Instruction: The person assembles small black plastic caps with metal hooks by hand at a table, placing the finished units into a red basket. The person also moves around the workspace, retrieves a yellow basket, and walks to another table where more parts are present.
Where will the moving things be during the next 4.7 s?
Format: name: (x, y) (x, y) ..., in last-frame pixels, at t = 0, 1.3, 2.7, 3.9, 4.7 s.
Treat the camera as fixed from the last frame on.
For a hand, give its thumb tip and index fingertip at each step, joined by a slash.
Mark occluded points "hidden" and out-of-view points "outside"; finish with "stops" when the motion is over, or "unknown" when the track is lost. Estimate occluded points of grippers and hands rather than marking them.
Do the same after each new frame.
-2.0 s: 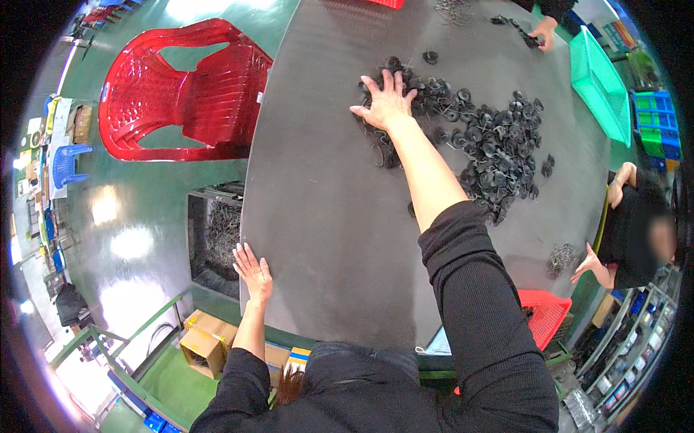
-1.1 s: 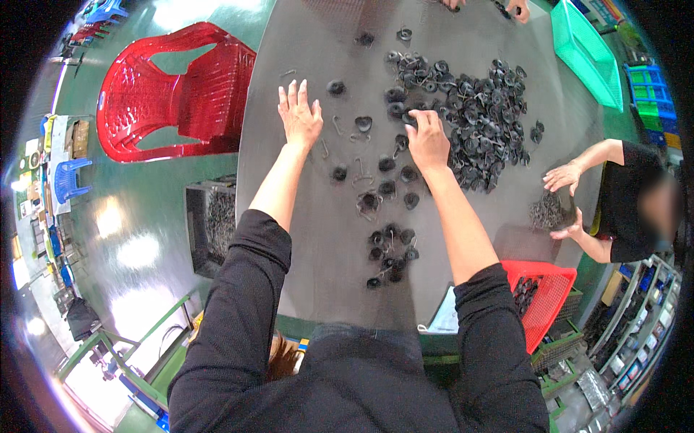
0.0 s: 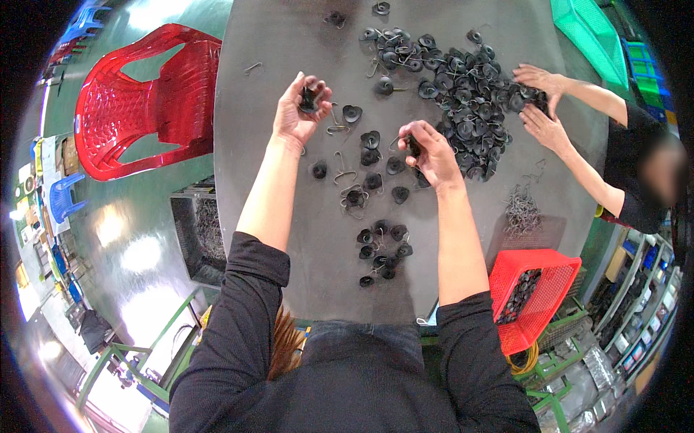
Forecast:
handful of black plastic caps: (309, 100) (361, 164) (298, 205) (325, 268) (533, 292)
handful of black plastic caps: (414, 145) (421, 159) (398, 188) (351, 192) (533, 300)
left hand: (303, 70)/(313, 77) (372, 169)/(357, 161) (296, 178)/(305, 184) (331, 252)/(325, 261) (532, 300)/(534, 277)
right hand: (412, 125)/(410, 129) (410, 159)/(417, 158) (392, 193)/(403, 184) (349, 201)/(354, 188) (529, 296)/(543, 296)

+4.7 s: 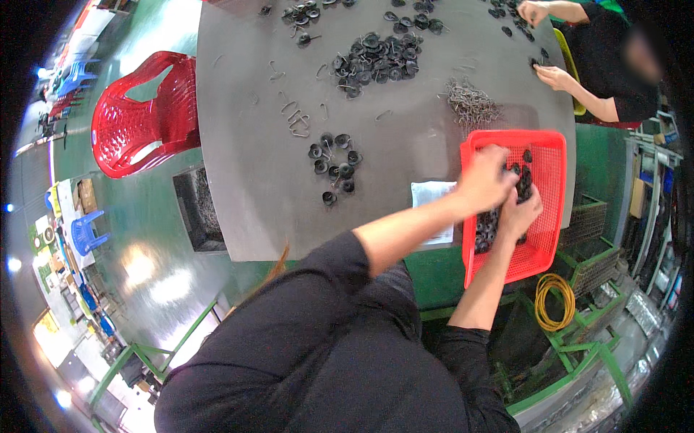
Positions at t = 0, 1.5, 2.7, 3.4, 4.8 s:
handful of black plastic caps: hidden (295, 153) (275, 179) (319, 168) (306, 198)
handful of black plastic caps: hidden (365, 154) (349, 144) (360, 163) (350, 181)
left hand: (510, 177)/(503, 153) (278, 146)/(287, 144) (266, 161)/(279, 164) (323, 171)/(315, 170) (302, 187)/(306, 185)
right hand: (516, 188)/(534, 187) (368, 157)/(368, 157) (352, 143)/(359, 146) (349, 171)/(358, 160) (344, 184)/(350, 170)

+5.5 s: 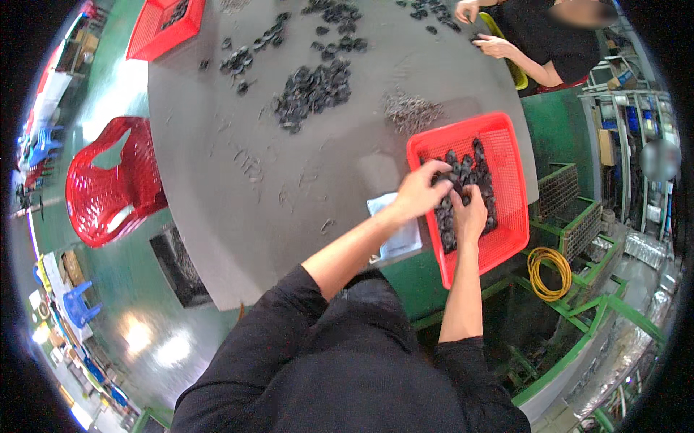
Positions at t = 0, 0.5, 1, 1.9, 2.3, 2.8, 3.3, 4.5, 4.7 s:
pile of metal hooks: (412, 111) (412, 111) (377, 145) (256, 238) (256, 238) (256, 238) (254, 238) (186, 274) (186, 274)
left hand: (446, 185)/(446, 171) (410, 79)/(405, 62) (385, 157)/(400, 155) (236, 128)/(230, 111) (210, 153)/(211, 141) (239, 157)/(240, 137) (288, 286)/(296, 276) (224, 232)/(209, 220) (265, 215)/(252, 197)
right hand: (455, 191)/(465, 192) (452, 208)/(458, 201) (461, 203)/(464, 195) (291, 176)/(300, 152) (255, 142)/(258, 120) (302, 213)/(297, 194) (266, 229)/(258, 212) (314, 240)/(308, 229) (304, 245)/(296, 234)

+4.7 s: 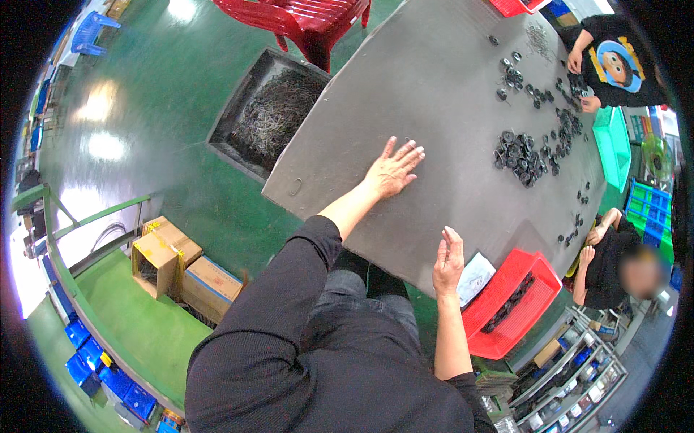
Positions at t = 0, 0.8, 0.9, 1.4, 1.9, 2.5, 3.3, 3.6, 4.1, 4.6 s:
handful of black plastic caps: hidden hidden hidden hidden (513, 144) (509, 143) (522, 148) (502, 148) (510, 158) hidden
left hand: (414, 177)/(422, 155) (302, 129)/(308, 103) (326, 126)/(336, 98) (499, 163)/(503, 157) (477, 167)/(482, 163) (494, 140)/(491, 135) (495, 137)/(496, 137) (482, 139)/(480, 138) (492, 144)/(493, 148) (496, 187)/(491, 187)
right hand: (444, 242)/(448, 229) (483, 212)/(487, 205) (491, 203)/(494, 196) (509, 160)/(513, 154) (496, 199)/(499, 198) (488, 191)/(488, 192) (490, 168)/(493, 164) (491, 173)/(493, 174) (494, 171)/(495, 171) (501, 191)/(499, 194)

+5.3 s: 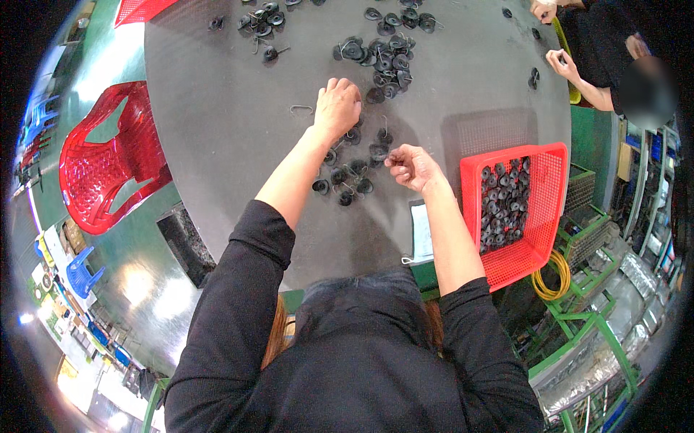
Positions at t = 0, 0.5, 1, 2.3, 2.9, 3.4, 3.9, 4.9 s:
handful of black plastic caps: hidden hidden hidden (291, 168) (296, 178) (286, 167) (306, 183) (284, 212)
left hand: (357, 103)/(355, 98) (338, 114)/(336, 108) (339, 99)/(333, 94) (292, 155)/(294, 153) (298, 162)/(300, 157) (293, 161)/(293, 156) (309, 173)/(314, 165) (304, 188)/(305, 190)
right hand: (396, 149)/(397, 155) (384, 129)/(393, 130) (384, 143)/(392, 140) (317, 166)/(307, 151) (316, 160)/(316, 158) (355, 159)/(358, 156) (366, 159)/(366, 159) (337, 187)/(345, 182)

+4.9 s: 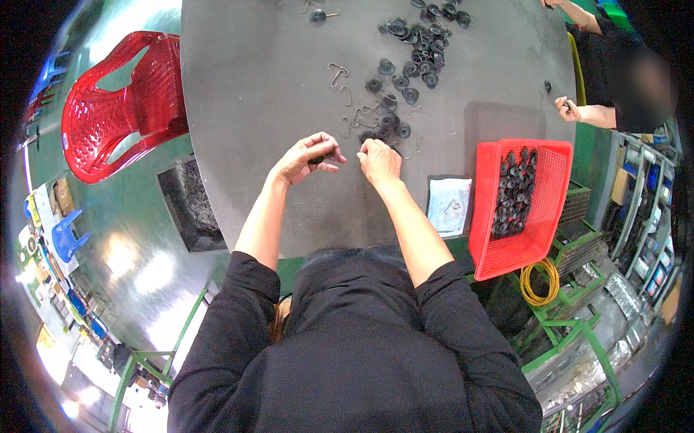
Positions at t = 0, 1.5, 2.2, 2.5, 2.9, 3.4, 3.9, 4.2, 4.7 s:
handful of black plastic caps: (317, 158) (372, 85) (369, 72) (374, 103) (394, 135) hidden hidden hidden hidden
handful of black plastic caps: (368, 139) (408, 76) (420, 104) (408, 106) (478, 156) (508, 162) hidden hidden hidden
black plastic cap: hidden hidden hidden hidden hidden (360, 145) (356, 143) (355, 146) (346, 164)
black plastic cap: hidden hidden hidden hidden hidden hidden (419, 145) (380, 136) (386, 154)
left hand: (333, 143)/(333, 146) (378, 94)/(369, 82) (381, 72)/(376, 75) (379, 105)/(365, 102) (396, 134)/(388, 126) (449, 134)/(447, 115) (353, 140)/(350, 135) (354, 150)/(340, 142) (351, 148)/(351, 156)
right hand: (360, 152)/(367, 150) (395, 82)/(412, 84) (415, 104)/(418, 110) (407, 108)/(416, 104) (470, 155)/(476, 154) (502, 168)/(512, 164) (413, 133)/(410, 132) (377, 139)/(385, 130) (386, 162)/(398, 160)

